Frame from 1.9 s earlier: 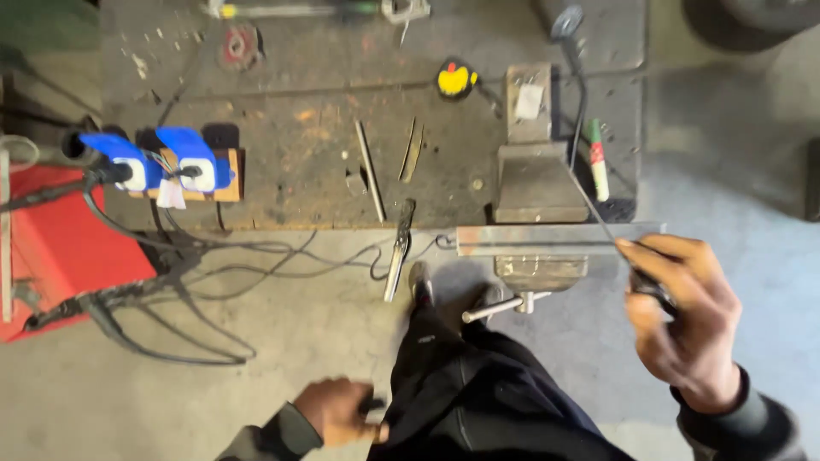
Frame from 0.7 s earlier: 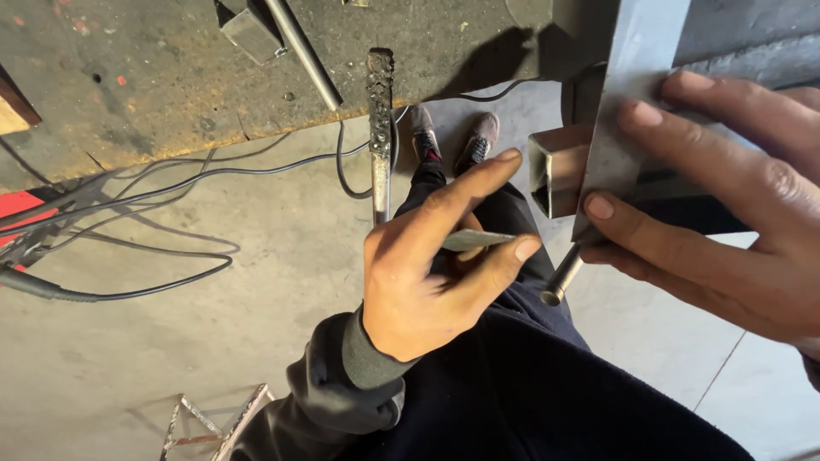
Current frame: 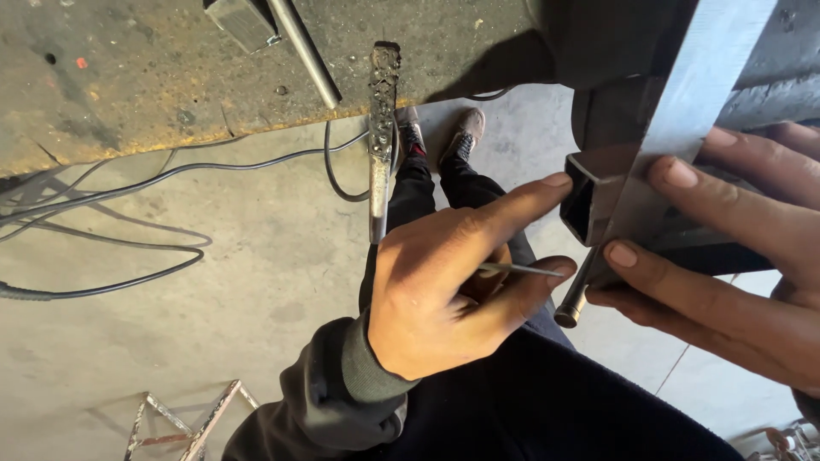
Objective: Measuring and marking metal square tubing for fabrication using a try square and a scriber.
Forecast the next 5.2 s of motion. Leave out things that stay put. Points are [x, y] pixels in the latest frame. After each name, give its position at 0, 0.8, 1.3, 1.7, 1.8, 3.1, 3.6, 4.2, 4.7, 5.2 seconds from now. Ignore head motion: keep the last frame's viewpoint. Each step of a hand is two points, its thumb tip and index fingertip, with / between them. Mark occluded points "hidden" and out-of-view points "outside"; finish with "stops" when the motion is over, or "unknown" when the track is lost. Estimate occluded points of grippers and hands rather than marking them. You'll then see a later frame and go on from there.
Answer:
steel try square: [675, 128] [696, 137] [738, 119] [743, 157] [749, 165] [723, 206] [725, 179] [709, 136] [673, 114] [669, 108]
flat metal scriber blade: [519, 269] [547, 280] [551, 268] [560, 253] [567, 250] [545, 253] [559, 274] [573, 295] [600, 275] hidden
left hand: [562, 271]/[550, 185] [557, 268]/[576, 182] [560, 271]/[607, 156] [547, 263]/[636, 141] [554, 257]/[644, 141] [588, 252]/[628, 192] [548, 247]/[562, 217] [582, 254]/[585, 244] [604, 267]/[615, 263] [575, 279]/[583, 269]
right hand: [637, 296]/[625, 253] [605, 295]/[617, 260] [593, 308]/[599, 279] [593, 329]/[600, 298] [586, 331]/[596, 301] [638, 334]/[604, 321] [624, 312]/[618, 293] [629, 293]/[609, 302] [633, 305]/[620, 279] [618, 305]/[625, 271]

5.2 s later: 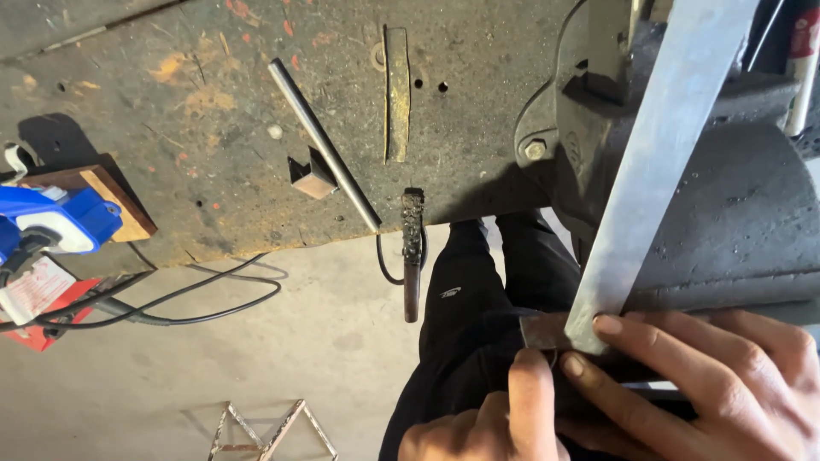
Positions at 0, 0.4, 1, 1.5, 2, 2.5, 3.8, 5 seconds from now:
steel try square: [634, 218] [617, 210] [604, 218] [587, 228] [587, 225] [585, 273] [601, 288] [607, 285]
flat metal scriber blade: hidden hidden hidden hidden hidden [530, 434] hidden [500, 392]
left hand: [525, 367]/[528, 361] [540, 389]/[524, 334] [506, 355]/[500, 331] [504, 348]/[498, 313] [520, 353]/[511, 346] [516, 434]/[489, 390] [502, 394]/[471, 349] [496, 388]/[473, 367]
right hand: [577, 393]/[579, 365] [578, 386]/[580, 321] [600, 381]/[564, 293] [587, 381]/[557, 294] [577, 363]/[575, 296] [561, 352]/[572, 307] [581, 368]/[585, 332] [587, 371]/[595, 334]

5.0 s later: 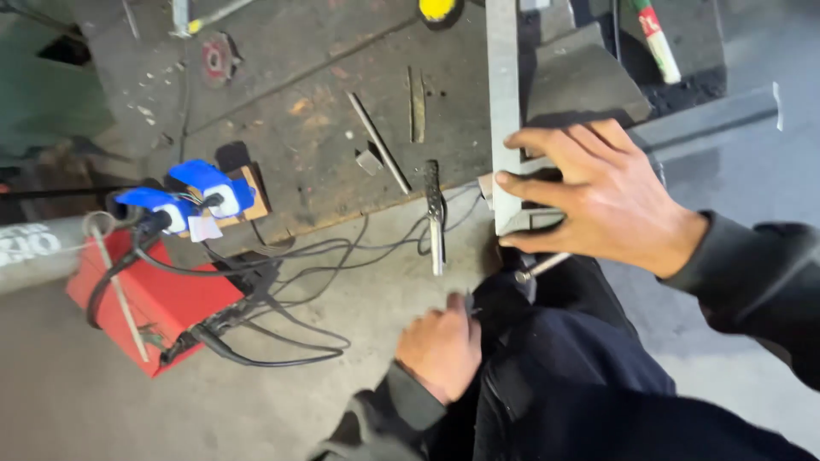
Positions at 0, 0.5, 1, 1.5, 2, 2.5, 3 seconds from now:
steel try square: [505, 128] [508, 108] [525, 111] [406, 104] [314, 120] [322, 135] [322, 135]
flat metal scriber blade: [469, 302] [429, 286] [399, 275] [325, 197] [275, 155] stops
left hand: [470, 319]/[453, 305] [495, 202]/[471, 197] [406, 290]/[394, 278] [337, 199]/[321, 193] [374, 253]/[352, 233] [525, 296]/[518, 263] [528, 264]/[553, 271]
right hand: [517, 230]/[509, 176] [519, 238]/[517, 190] [533, 240]/[509, 186] [435, 141]/[413, 107] [362, 157]/[341, 151] [567, 133]/[557, 66] [687, 193]/[672, 164]

